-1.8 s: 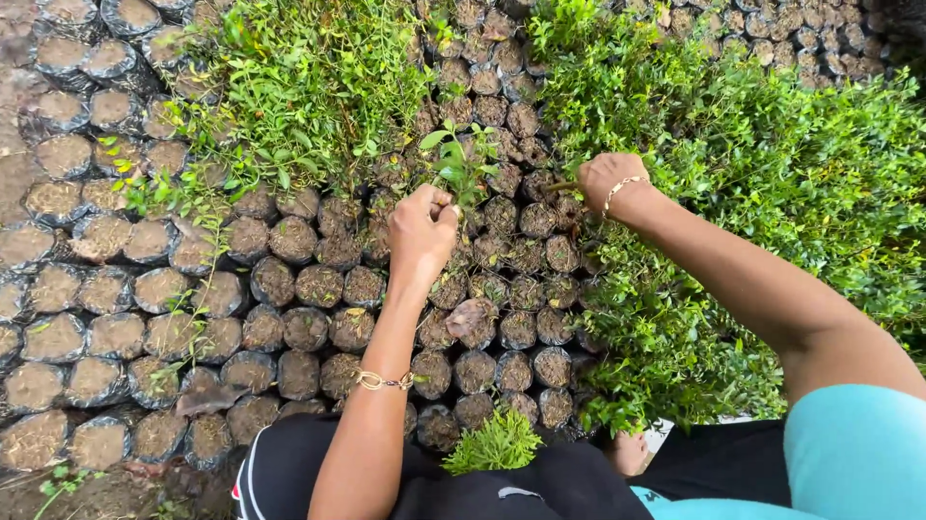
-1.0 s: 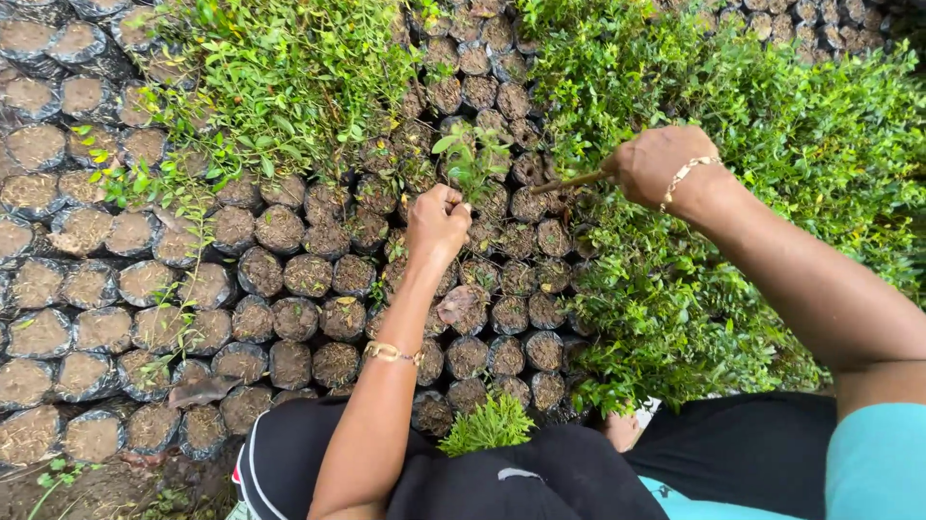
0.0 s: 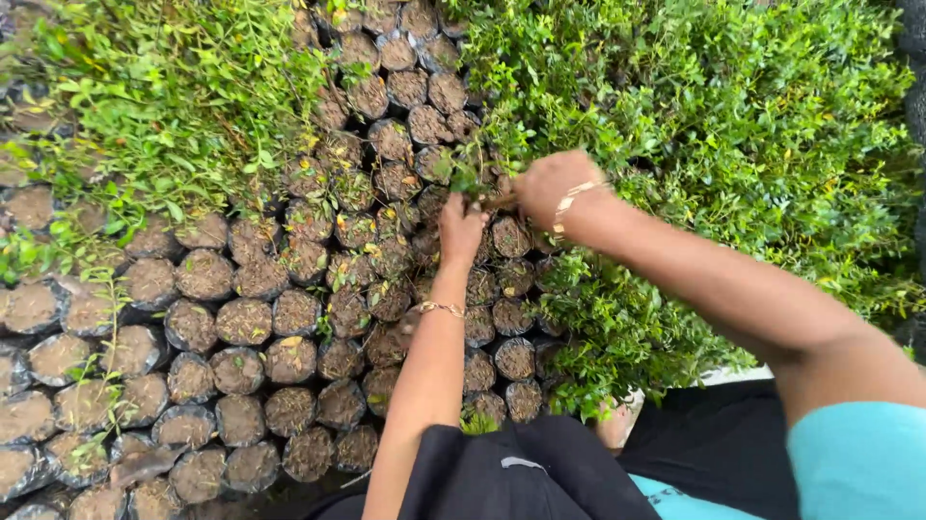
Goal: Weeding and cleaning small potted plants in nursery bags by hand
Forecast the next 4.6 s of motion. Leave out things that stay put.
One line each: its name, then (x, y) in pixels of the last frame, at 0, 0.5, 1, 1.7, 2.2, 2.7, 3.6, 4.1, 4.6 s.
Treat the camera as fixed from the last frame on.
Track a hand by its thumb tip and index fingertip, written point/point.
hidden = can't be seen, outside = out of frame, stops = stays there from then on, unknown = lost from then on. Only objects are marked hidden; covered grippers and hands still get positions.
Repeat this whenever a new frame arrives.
thin wooden stick: (499, 201) (524, 232) (568, 257) (525, 259) (495, 246) (430, 283) (310, 352) stops
bunch of leafy cuttings: (463, 170) (482, 200) (470, 202) (479, 224) (411, 225) (429, 217) outside (4, 278) (86, 252)
loose tangle of small-leaved sprigs: hidden hidden hidden hidden hidden hidden (264, 125) (293, 145) (353, 243)
left hand: (480, 204)/(468, 188) (498, 235)/(502, 224) (491, 235)/(495, 221) (495, 254)/(480, 240) (442, 240)/(436, 225) (453, 244)/(431, 233) (117, 275)/(120, 274) (125, 261)/(126, 256) (173, 261)/(179, 254)
right hand: (540, 190)/(552, 192) (555, 230)/(567, 232) (612, 246)/(634, 248) (549, 255)/(558, 260) (524, 228)/(538, 228) (481, 242)/(500, 234) (278, 140)/(299, 118) (294, 151)/(306, 136) (397, 229)/(389, 228)

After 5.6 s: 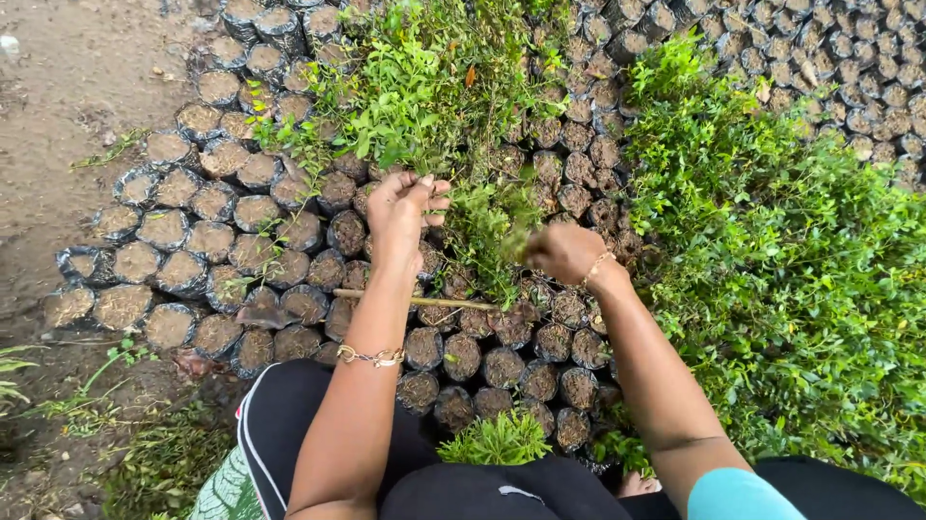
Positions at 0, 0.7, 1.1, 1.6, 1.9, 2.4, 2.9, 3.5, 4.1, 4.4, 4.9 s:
bunch of leafy cuttings: (398, 133) (489, 177) (527, 183) (584, 180) (654, 160) (634, 171) (620, 173) (625, 172) (625, 172) (625, 172) hidden
bunch of leafy cuttings: hidden hidden hidden hidden hidden (512, 209) (513, 199) (519, 207) (533, 180) (545, 168) (465, 149)
left hand: (427, 181)/(429, 178) (489, 220)/(493, 214) (485, 230)/(495, 218) (518, 245)/(517, 218) (512, 316)/(513, 299) (493, 236)/(497, 229) (497, 202)/(504, 176) (488, 210)/(499, 187) (480, 188)/(469, 165) (495, 220)/(502, 218) (440, 187)/(443, 183)
right hand: (529, 250)/(526, 254) (510, 218)/(520, 221) (503, 227)/(510, 217) (554, 198)/(555, 206) (624, 183)/(636, 194) (619, 192)/(632, 193) (612, 197)/(624, 182) (519, 235)/(517, 243) (525, 208)/(517, 217) (521, 183)/(510, 195) (453, 179)/(438, 212)

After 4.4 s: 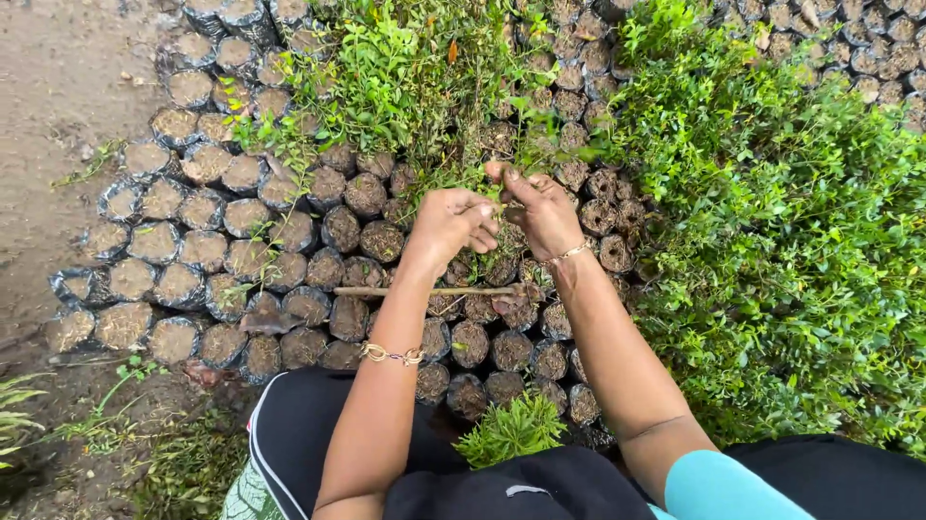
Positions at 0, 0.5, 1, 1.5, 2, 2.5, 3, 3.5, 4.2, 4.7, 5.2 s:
bunch of leafy cuttings: (532, 149) (447, 133) (449, 125) (412, 123) (411, 138) (417, 134) (386, 131) (477, 165) (516, 254) (636, 211) (623, 186)
left hand: (483, 207)/(491, 203) (423, 175)/(426, 170) (411, 166)/(410, 163) (397, 173)/(399, 170) (384, 173)/(387, 167) (410, 186)/(410, 182) (384, 182)/(386, 177) (456, 208)/(456, 205) (498, 254)/(501, 252) (529, 215)/(514, 195) (499, 201)/(493, 187)
right hand: (507, 166)/(498, 180) (436, 167)/(424, 201) (398, 156)/(388, 154) (409, 168)/(414, 159) (419, 178)/(429, 184) (426, 175)/(451, 172) (424, 269)/(429, 261) (487, 190)/(497, 188) (530, 257)/(519, 243) (636, 221)/(636, 214) (631, 226)/(631, 217)

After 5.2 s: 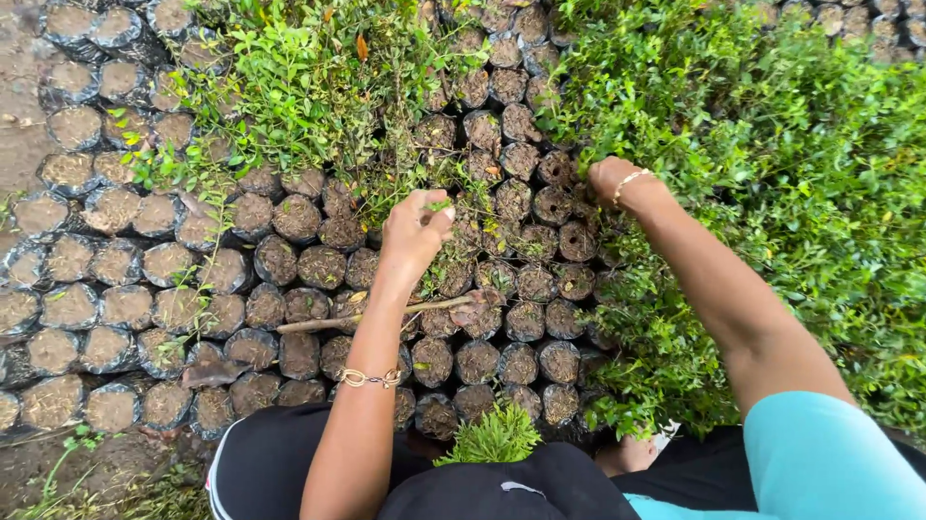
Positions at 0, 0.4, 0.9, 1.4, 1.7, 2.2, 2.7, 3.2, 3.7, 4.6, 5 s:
bunch of leafy cuttings: hidden hidden hidden hidden (403, 200) (412, 196) (366, 155) (352, 193) (434, 169) (408, 156) (425, 169)
left hand: (446, 214)/(440, 197) (431, 213)/(427, 194) (367, 198)/(360, 176) (369, 229)/(365, 228) (383, 225)/(379, 213) (392, 206)/(401, 191) (332, 197)/(340, 195) (319, 194)/(320, 185) (397, 226)/(399, 219) (397, 197)/(393, 188) (419, 205)/(416, 198)
right hand: (604, 202)/(602, 191) (607, 199)/(600, 192) (587, 197)/(588, 181) (502, 176)/(498, 165) (420, 203)/(410, 186) (434, 190)/(433, 198) (456, 203)/(452, 180) (372, 216)/(375, 218) (439, 195)/(433, 197) (469, 198)/(476, 188) (469, 180)/(475, 177)

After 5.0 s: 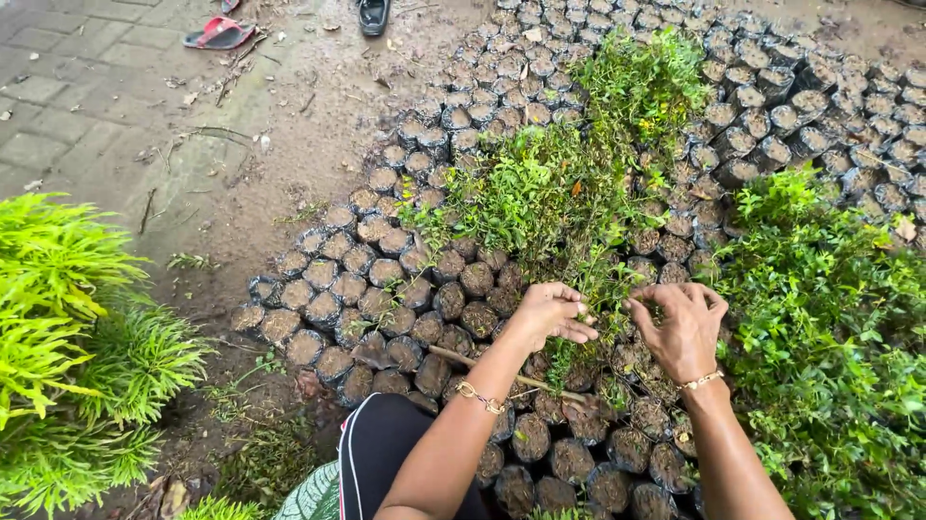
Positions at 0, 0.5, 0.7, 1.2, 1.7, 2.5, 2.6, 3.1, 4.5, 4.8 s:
bunch of leafy cuttings: (599, 282) (599, 268) (600, 260) (640, 274) (726, 324) (717, 339) (717, 329) (732, 322) hidden hidden
bunch of leafy cuttings: hidden hidden hidden hidden hidden hidden (580, 340) (593, 313) (581, 265) (586, 265)
left hand: (581, 307)/(580, 301) (568, 276)/(565, 272) (580, 288)/(575, 280) (594, 303)/(597, 298) (627, 352)/(617, 314) (568, 331)/(575, 330) (572, 320)/(576, 317) (573, 308)/(581, 296) (562, 295)/(562, 284) (565, 300)/(567, 291)
right hand: (633, 301)/(638, 301) (655, 307)/(653, 296) (613, 302)/(614, 290) (611, 301)/(619, 302) (689, 328)/(689, 331) (707, 347)/(726, 334) (707, 348)/(722, 339) (620, 328)/(616, 322) (592, 294)/(598, 284) (584, 296)/(600, 269)

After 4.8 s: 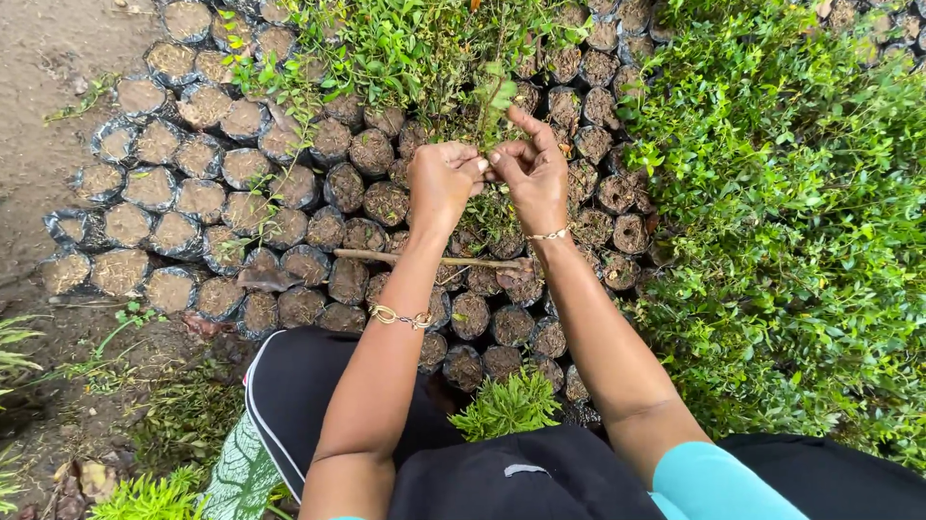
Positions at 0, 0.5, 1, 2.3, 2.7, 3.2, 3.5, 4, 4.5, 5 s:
bunch of leafy cuttings: (493, 108) (474, 108) (533, 146) (521, 137) (527, 149) (520, 186) (524, 229) (641, 167) (644, 166) (648, 163)
left hand: (475, 161)/(475, 148) (452, 139)/(455, 125) (509, 186)/(510, 176) (499, 176)/(498, 163) (509, 180)/(506, 173) (499, 201)/(500, 195) (507, 231)/(510, 225) (532, 205)/(514, 177) (496, 171)/(482, 145) (443, 172)/(435, 161)
right hand: (497, 152)/(512, 111) (541, 226)/(540, 222) (565, 179)/(573, 187) (597, 156)/(572, 150) (531, 168)/(527, 166) (530, 194)/(535, 152) (527, 242)/(527, 214) (631, 212)/(629, 204) (627, 208)/(625, 200) (626, 198)/(623, 191)

